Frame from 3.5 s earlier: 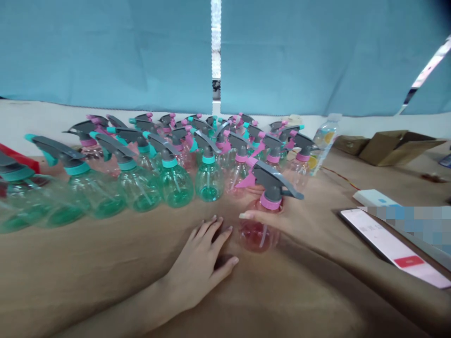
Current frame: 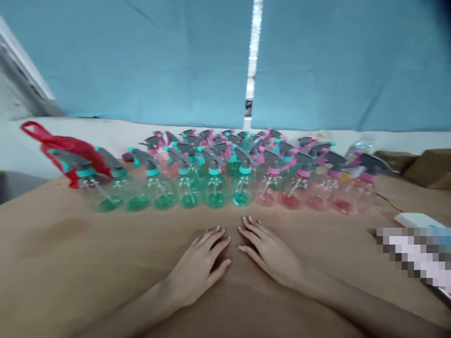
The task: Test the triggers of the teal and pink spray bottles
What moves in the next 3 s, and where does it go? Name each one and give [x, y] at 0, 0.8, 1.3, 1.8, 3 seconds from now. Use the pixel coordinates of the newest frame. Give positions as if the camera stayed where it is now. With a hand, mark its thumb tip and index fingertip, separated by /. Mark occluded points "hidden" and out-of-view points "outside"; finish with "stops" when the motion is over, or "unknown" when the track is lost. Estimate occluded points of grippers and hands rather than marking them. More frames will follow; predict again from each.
teal spray bottle: [95, 186] [95, 186] [118, 210] [153, 246] [232, 237]
left hand: [228, 261]/[231, 240] [88, 203]/[75, 197] unknown
right hand: [243, 249]/[240, 230] [129, 252]/[130, 239] [126, 259]/[125, 248] [133, 308]/[154, 228] [263, 257]/[256, 219]

